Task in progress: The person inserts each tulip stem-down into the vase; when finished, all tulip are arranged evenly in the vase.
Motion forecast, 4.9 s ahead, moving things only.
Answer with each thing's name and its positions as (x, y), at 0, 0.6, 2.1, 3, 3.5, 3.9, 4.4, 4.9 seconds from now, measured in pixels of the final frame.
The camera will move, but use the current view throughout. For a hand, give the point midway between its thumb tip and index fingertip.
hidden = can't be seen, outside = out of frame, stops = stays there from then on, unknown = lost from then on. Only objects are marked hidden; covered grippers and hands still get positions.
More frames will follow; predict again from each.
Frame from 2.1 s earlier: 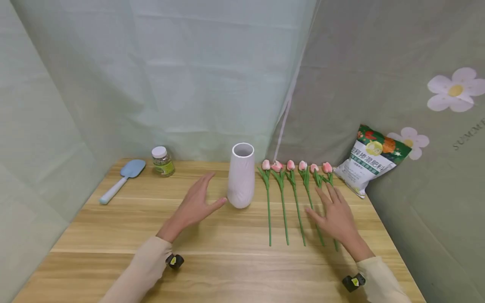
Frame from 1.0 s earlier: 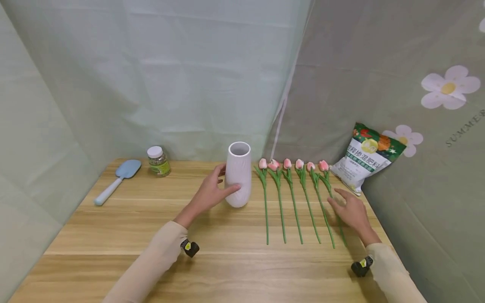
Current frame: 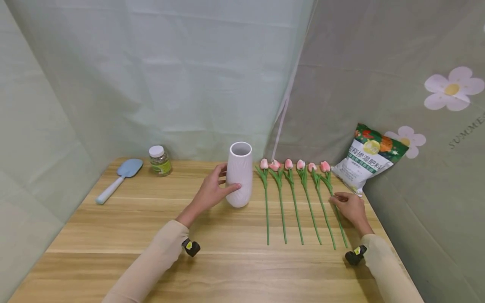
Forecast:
pink tulip with green stem: (332, 193) (333, 193) (337, 171) (328, 144) (330, 118) (332, 106) (324, 99) (295, 105)
right hand: (326, 196) (326, 198) (329, 174) (316, 150) (314, 126) (313, 115) (306, 105) (279, 111)

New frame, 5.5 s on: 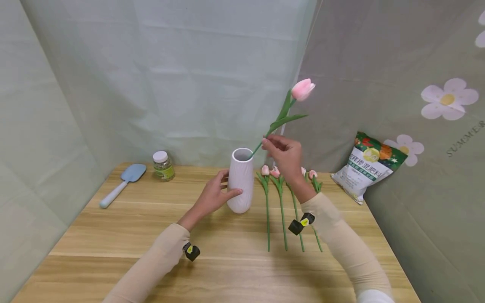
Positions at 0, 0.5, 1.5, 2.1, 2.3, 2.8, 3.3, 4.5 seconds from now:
pink tulip with green stem: (271, 131) (263, 137) (254, 146) (239, 151) stops
right hand: (256, 139) (247, 148) (242, 158) (250, 156) (260, 157) (286, 164) (306, 176) (315, 201)

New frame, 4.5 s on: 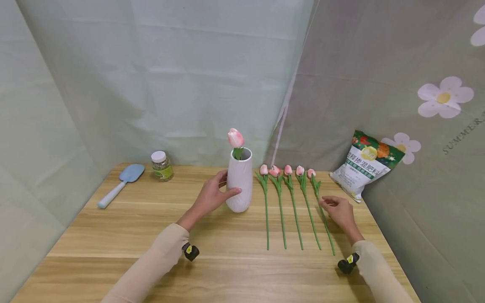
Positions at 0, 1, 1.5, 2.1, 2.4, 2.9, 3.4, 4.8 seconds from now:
pink tulip with green stem: (318, 200) (318, 200) (318, 201) (326, 199) (331, 190) (328, 176) (323, 159) (324, 103)
right hand: (314, 199) (312, 203) (312, 205) (319, 202) (324, 192) (319, 179) (313, 161) (306, 111)

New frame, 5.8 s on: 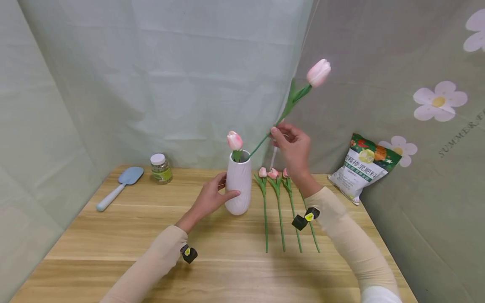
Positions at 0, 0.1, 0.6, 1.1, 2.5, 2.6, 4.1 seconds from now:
pink tulip with green stem: (280, 120) (276, 124) (261, 138) (258, 143) (248, 146) stops
right hand: (265, 128) (261, 132) (247, 148) (243, 155) (239, 151) (239, 151) (292, 179)

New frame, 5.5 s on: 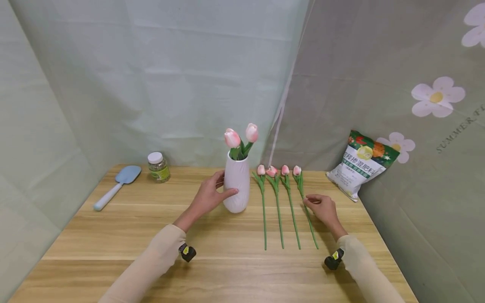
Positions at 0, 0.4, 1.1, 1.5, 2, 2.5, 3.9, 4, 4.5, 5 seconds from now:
pink tulip with green stem: (304, 199) (304, 199) (305, 200) (305, 199) (307, 197) (313, 184) (310, 151) (310, 148) (311, 132) (311, 118)
right hand: (298, 198) (296, 199) (295, 199) (295, 200) (299, 199) (304, 186) (297, 156) (297, 153) (295, 138) (296, 123)

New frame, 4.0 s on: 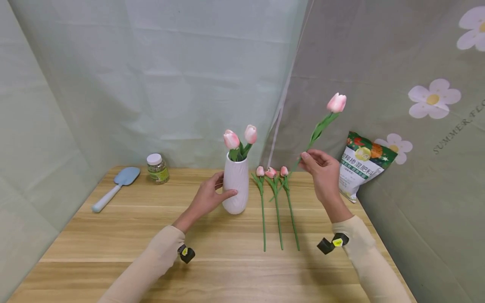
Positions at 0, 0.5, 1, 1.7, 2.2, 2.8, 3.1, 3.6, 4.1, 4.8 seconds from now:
pink tulip with green stem: (308, 148) (309, 133) (308, 119) (295, 118) (276, 122) (259, 133) (255, 139) (254, 141) (251, 143) (247, 151)
right hand: (296, 154) (294, 140) (295, 124) (278, 124) (261, 131) (244, 146) (240, 152) stops

